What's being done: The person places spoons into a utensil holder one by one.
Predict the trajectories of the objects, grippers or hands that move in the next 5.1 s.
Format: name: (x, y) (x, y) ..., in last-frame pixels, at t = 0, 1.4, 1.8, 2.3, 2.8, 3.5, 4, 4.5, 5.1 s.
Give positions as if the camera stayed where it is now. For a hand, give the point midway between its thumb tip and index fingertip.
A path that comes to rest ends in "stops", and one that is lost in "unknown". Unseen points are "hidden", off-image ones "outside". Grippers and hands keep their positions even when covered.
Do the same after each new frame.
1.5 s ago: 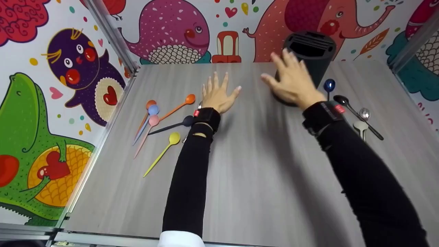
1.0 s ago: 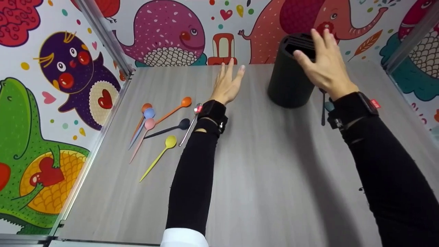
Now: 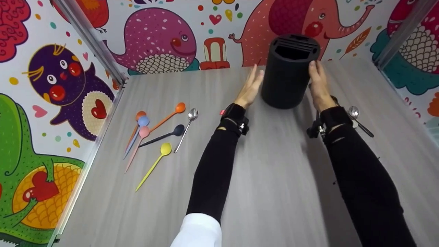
black cylindrical utensil holder: (289, 71) (261, 83) (250, 91) (248, 101) (247, 108) stops
left hand: (258, 71) (235, 82) (221, 85) (219, 94) (217, 100) (220, 97) (223, 85) stops
right hand: (316, 62) (283, 71) (274, 79) (274, 88) (273, 93) (273, 93) (271, 95) (272, 95) (296, 80)

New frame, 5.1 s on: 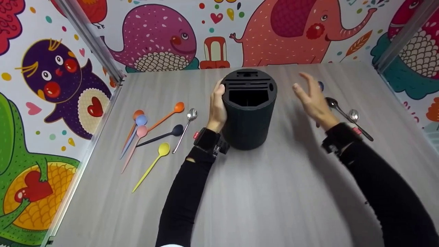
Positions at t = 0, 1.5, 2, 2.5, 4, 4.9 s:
dark metal spoon: (348, 119) (333, 99) (332, 91) (340, 85) (300, 54) (270, 71)
right hand: (298, 82) (328, 104) (322, 92) (328, 88) (320, 25) (267, 64)

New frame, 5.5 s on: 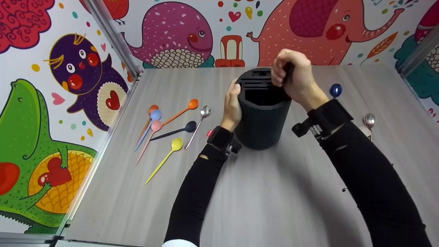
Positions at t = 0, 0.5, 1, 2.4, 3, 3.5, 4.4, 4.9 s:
dark metal spoon: (288, 74) (291, 87) stops
teal plastic spoon: (347, 125) (347, 125) (347, 125) (347, 125) (347, 125) (347, 125) (338, 112) (338, 113)
shiny blue spoon: (335, 95) (335, 95) (335, 95) (335, 95) (335, 95) (335, 95) (325, 103) (326, 102)
right hand: (281, 65) (286, 63) (289, 68) (320, 53) (340, 82) (343, 104) (338, 115) (338, 116)

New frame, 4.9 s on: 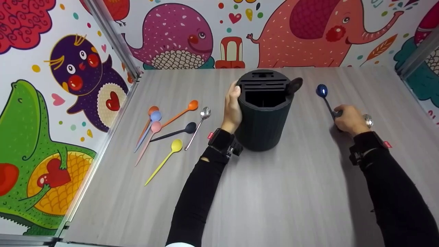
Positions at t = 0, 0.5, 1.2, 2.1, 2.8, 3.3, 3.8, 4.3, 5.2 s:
teal plastic spoon: (339, 115) (341, 110) (334, 125) (321, 104) (317, 88) (304, 78) (285, 89) (273, 98) hidden
right hand: (338, 118) (330, 116) (320, 101) (323, 78) (335, 51) (323, 44) (287, 62) (272, 66) (255, 80)

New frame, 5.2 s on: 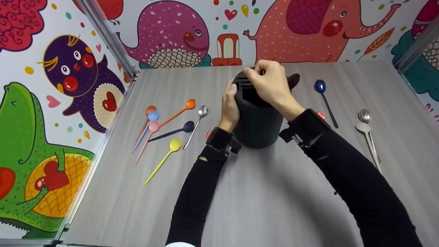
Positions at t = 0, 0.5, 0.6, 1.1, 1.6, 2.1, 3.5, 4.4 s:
silver metal spoon: (369, 132) (369, 132) (369, 132) (369, 132) (369, 132) (369, 132) (369, 132) (361, 116)
right hand: (252, 78) (254, 77) (254, 76) (266, 69) (307, 56) (329, 67) (364, 111) (366, 120)

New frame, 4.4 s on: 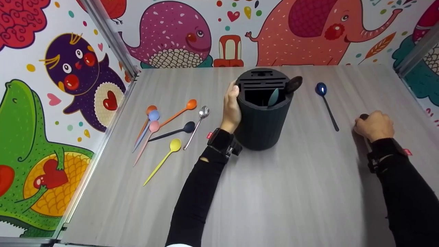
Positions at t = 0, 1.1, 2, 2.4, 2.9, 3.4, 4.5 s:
silver metal spoon: (366, 119) (370, 114) (357, 103) (349, 128) (328, 117) (325, 103) (308, 72)
right hand: (366, 124) (367, 116) (350, 110) (339, 104) (328, 93) (329, 79) (325, 47)

